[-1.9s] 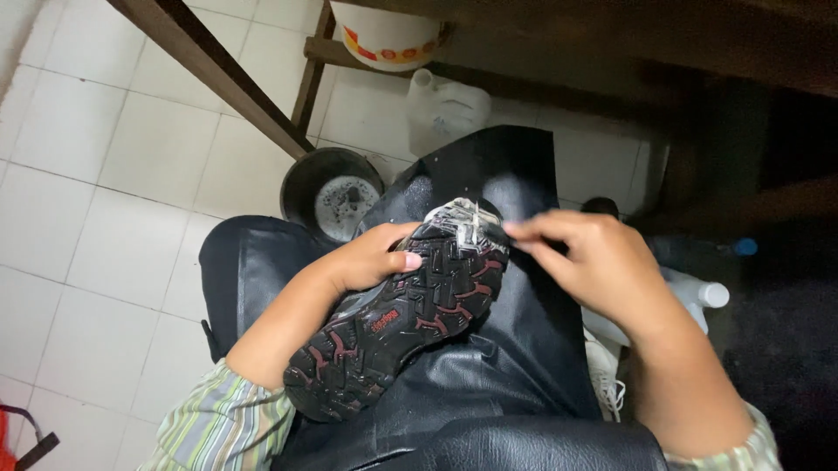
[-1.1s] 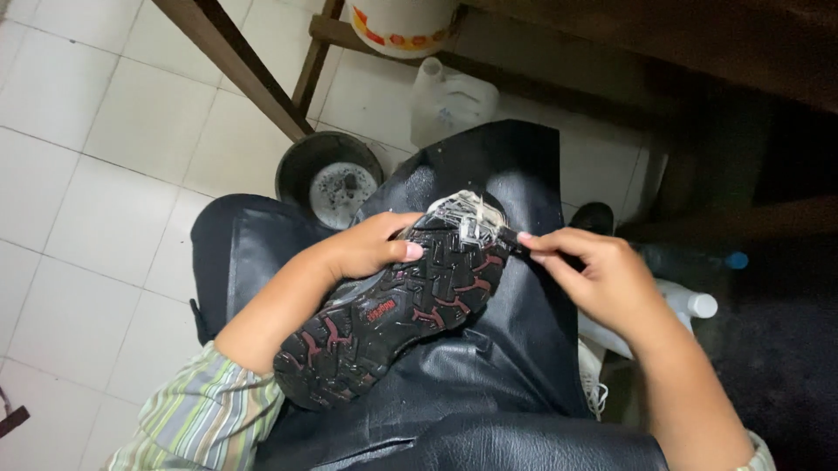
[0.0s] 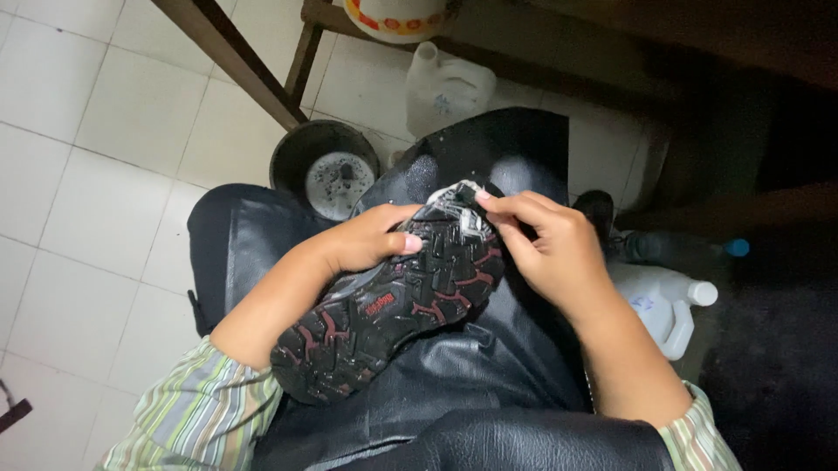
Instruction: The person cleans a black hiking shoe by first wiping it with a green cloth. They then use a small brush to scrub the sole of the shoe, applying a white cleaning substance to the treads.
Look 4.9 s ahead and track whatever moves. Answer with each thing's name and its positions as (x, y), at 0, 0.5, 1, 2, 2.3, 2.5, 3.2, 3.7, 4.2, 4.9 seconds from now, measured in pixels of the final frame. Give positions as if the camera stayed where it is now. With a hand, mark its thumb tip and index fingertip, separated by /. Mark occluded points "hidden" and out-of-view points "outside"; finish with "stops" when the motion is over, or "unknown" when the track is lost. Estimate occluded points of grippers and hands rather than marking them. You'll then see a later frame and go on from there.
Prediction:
small black brush: (477, 198) (483, 202) (494, 215) (516, 223) (478, 191) (518, 224) (490, 208) (511, 240) (482, 206) (494, 220)
left hand: (420, 246)/(438, 233) (418, 244)/(439, 230) (419, 246)/(443, 227) (419, 243)/(439, 226) (422, 246)/(444, 227) (419, 245)/(442, 226) (417, 242)/(432, 233) (411, 247)/(423, 241) stops
right hand: (494, 219)/(479, 211) (494, 224)/(483, 212) (507, 233)/(494, 220) (538, 245)/(519, 234) (491, 214)/(480, 201) (540, 240)/(524, 227) (500, 226)/(489, 218) (520, 252)/(508, 243) (504, 227)/(487, 218) (515, 235)/(500, 226)

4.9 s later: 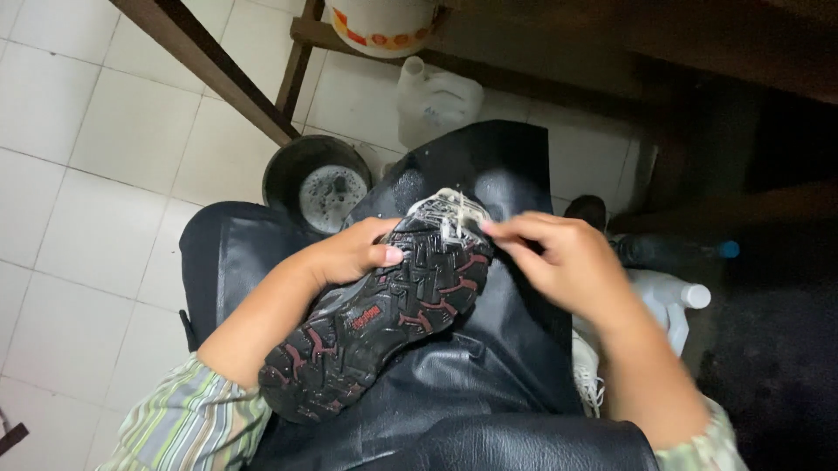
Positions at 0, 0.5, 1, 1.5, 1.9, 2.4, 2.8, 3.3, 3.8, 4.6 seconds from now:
small black brush: (482, 229) (471, 220) (493, 238) (468, 213) (467, 216) (485, 230) (528, 236) (576, 186) (549, 201) (554, 212)
left hand: (402, 260)/(419, 252) (402, 259)/(418, 254) (405, 260)/(420, 253) (401, 253)/(411, 250) (401, 256)/(413, 253) (397, 252)/(407, 249) (410, 264)/(437, 242) stops
right hand: (503, 243)/(488, 235) (482, 238)/(469, 231) (525, 255)/(500, 248) (490, 236)/(473, 227) (488, 239)/(470, 229) (515, 249)/(491, 240) (472, 223)/(505, 257) (532, 172)/(550, 203) (508, 194)/(529, 224) (506, 196)/(534, 224)

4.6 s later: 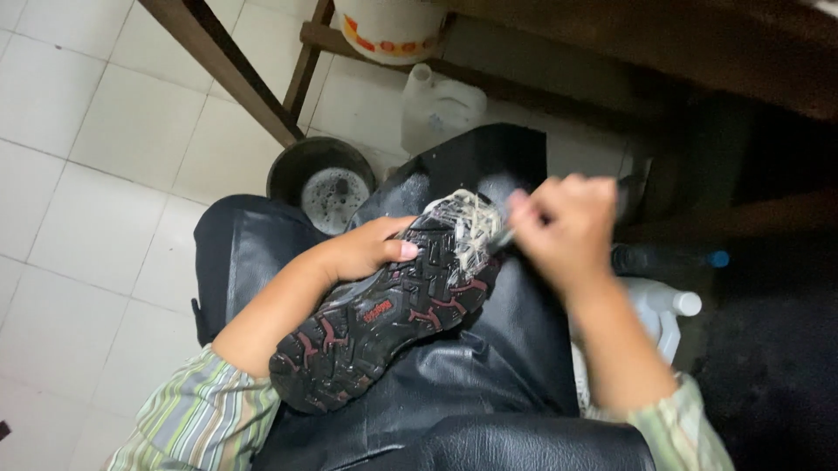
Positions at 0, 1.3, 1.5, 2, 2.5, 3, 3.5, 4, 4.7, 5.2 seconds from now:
small black brush: (557, 213) (528, 219) (536, 221) (577, 219) (531, 270) (556, 242) (552, 233) (526, 258) (523, 256) (555, 204)
right hand: (511, 197)/(537, 224) (476, 225)/(505, 244) (477, 232)/(510, 254) (542, 202)/(560, 228) (481, 270)/(506, 303) (516, 227)/(534, 264) (509, 218)/(532, 250) (468, 255)/(496, 286) (472, 236)/(502, 257) (502, 205)/(529, 222)

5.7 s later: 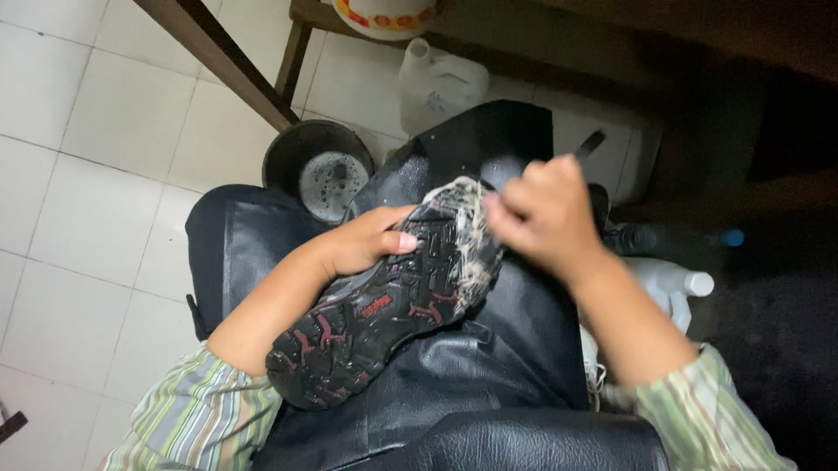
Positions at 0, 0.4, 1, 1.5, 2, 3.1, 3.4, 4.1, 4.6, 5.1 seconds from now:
black hiking shoe: (385, 297) (387, 297) (464, 78) outside outside outside outside (384, 266) (375, 283) (378, 274)
small black brush: (541, 194) (563, 195) outside outside outside outside outside (679, 175) (530, 218) (537, 161)
left hand: (416, 244)/(439, 233) (415, 246)/(440, 233) outside outside outside outside outside (427, 173)/(493, 119) (415, 223)/(452, 191) (410, 216)/(448, 198)
right hand: (489, 198)/(520, 219) (499, 193)/(527, 204) outside outside outside outside outside (583, 161)/(632, 205) (482, 198)/(517, 224) (495, 156)/(514, 177)

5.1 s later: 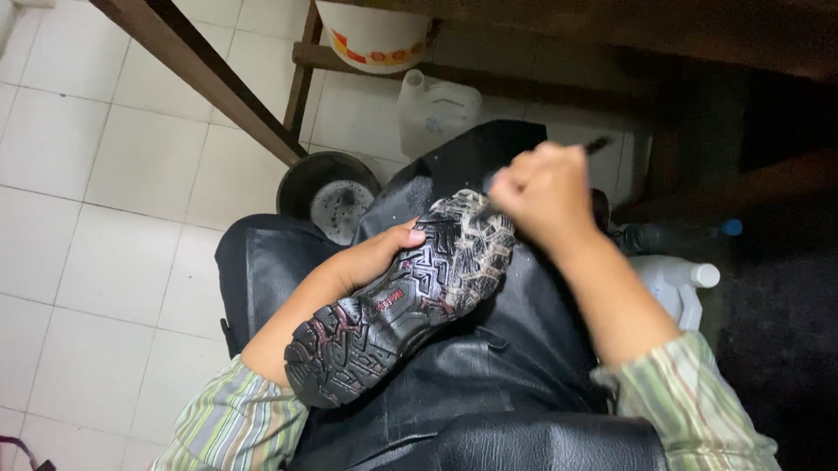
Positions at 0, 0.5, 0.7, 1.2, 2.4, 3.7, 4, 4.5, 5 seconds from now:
small black brush: (540, 181) (506, 243) (548, 181) (490, 249) (524, 186) (545, 187) (522, 205) (520, 214) (506, 227)
left hand: (426, 242)/(458, 221) (432, 241)/(458, 226) (436, 238)/(458, 213) (442, 241)/(461, 211) (443, 244)/(461, 208) (424, 227)/(448, 211) stops
right hand: (500, 179)/(519, 197) (461, 234)/(487, 259) (507, 178)/(525, 199) (445, 262)/(470, 281) (478, 185)/(502, 204) (497, 185)/(519, 205) (480, 203)/(500, 223) (471, 221)/(494, 241) (467, 225)/(487, 243)

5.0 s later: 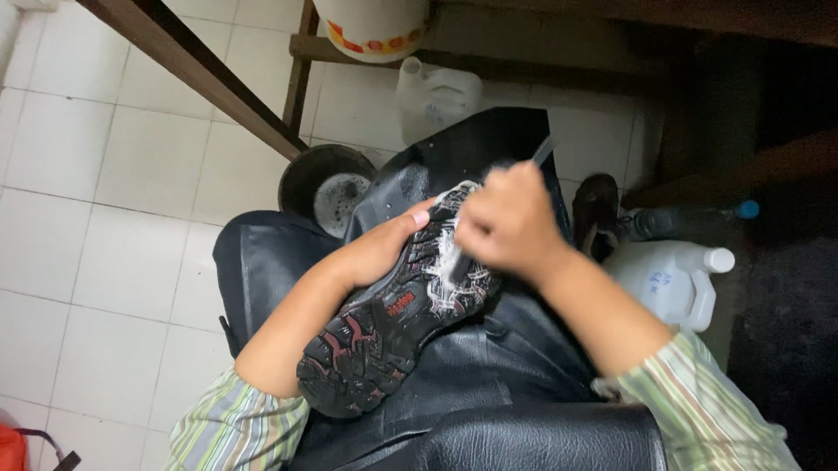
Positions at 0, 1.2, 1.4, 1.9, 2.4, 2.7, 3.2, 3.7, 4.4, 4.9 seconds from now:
small black brush: (503, 212) (535, 178) (487, 247) (544, 191) (529, 227) (561, 200) (492, 237) (526, 219) (477, 237) (525, 206)
right hand: (463, 211)/(483, 229) (490, 171)/(511, 192) (431, 255)/(454, 270) (503, 182)/(520, 199) (481, 213)/(501, 237) (519, 192)/(536, 210) (435, 239)/(457, 261) (477, 209)/(499, 230) (422, 232)/(441, 248) (475, 193)/(495, 211)

